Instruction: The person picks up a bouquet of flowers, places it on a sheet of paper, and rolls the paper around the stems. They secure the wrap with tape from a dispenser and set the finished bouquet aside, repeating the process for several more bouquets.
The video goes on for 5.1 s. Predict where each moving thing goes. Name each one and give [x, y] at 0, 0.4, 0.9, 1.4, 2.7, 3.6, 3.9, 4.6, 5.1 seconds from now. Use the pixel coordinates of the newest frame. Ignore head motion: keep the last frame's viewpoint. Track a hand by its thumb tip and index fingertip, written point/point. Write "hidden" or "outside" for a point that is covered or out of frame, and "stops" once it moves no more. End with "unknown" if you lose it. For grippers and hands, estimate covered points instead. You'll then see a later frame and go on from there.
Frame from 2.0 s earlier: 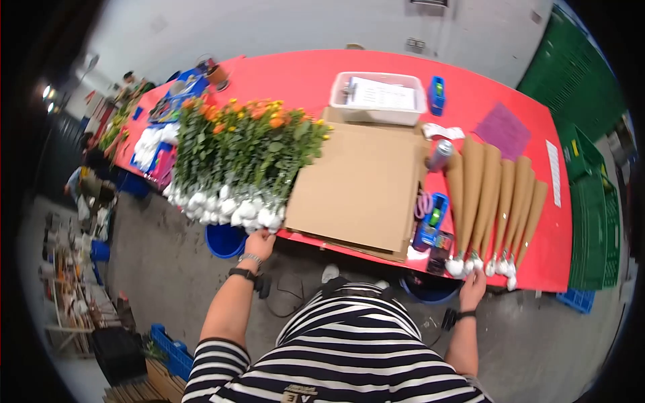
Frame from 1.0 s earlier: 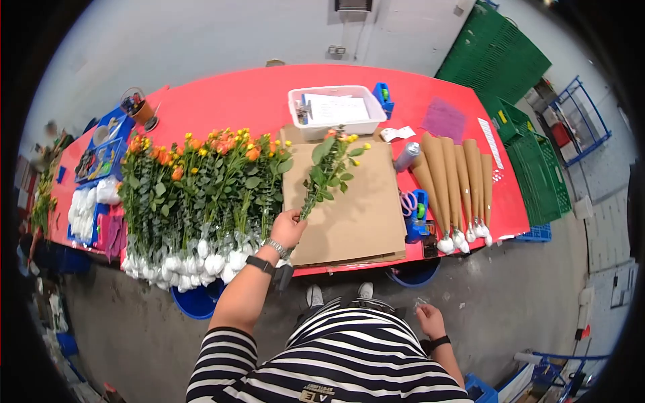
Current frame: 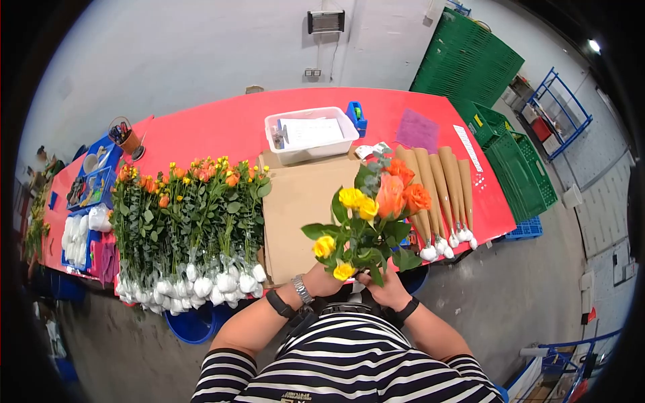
orange and yellow rose bouquet: [367, 232] [398, 216] [364, 208] [327, 252] [300, 235] [299, 245] [300, 245] [298, 247] [302, 251]
left hand: [356, 268]/[367, 258] [354, 267]/[356, 252] [341, 271]/[340, 266] [324, 258]/[321, 256] [302, 258]/[297, 250] [273, 245]/[270, 245] [275, 245]/[271, 245] [277, 250]/[273, 246] [255, 248]/[256, 246]
right hand: [364, 278]/[359, 268] [398, 259]/[398, 253] [397, 240]/[393, 231] [361, 254]/[354, 251] [313, 233]/[314, 230] [289, 247]/[291, 244] stops

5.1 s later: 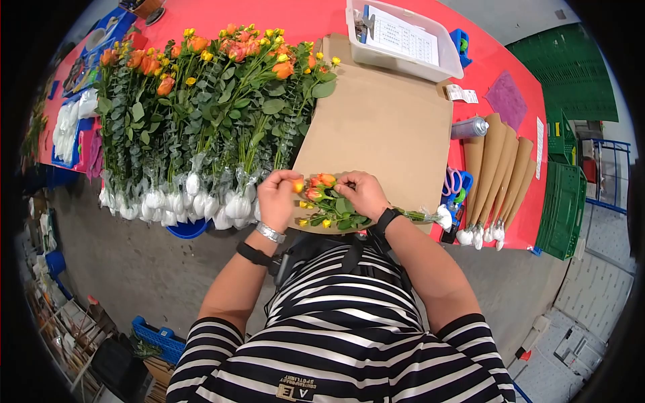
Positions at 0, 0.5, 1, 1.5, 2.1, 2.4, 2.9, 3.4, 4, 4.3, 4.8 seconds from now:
left hand: [292, 181]/[295, 178] [309, 182]/[310, 184] [322, 181]/[317, 179] [325, 188]/[321, 186] [323, 185]/[320, 180] [307, 177]/[306, 175] [319, 182]/[322, 182] [334, 185]/[328, 181] [297, 191]/[298, 197] [293, 191]/[293, 189] [326, 182]/[323, 182]

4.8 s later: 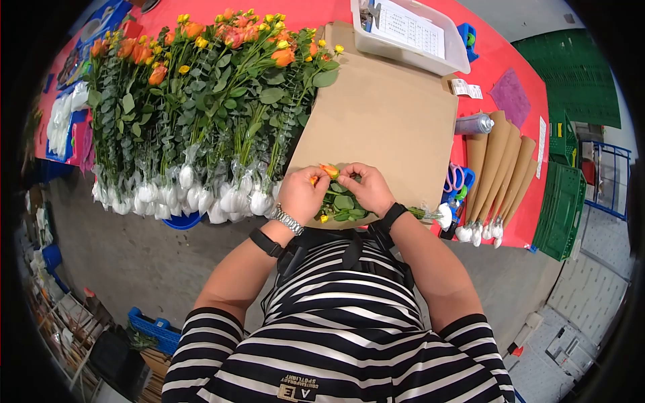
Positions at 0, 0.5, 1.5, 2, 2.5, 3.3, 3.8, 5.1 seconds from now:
left hand: [326, 177]/[322, 177] [331, 172]/[322, 171] [333, 183]/[325, 182] [306, 177]/[310, 177] [329, 174]/[324, 172] [329, 176]/[325, 174] stops

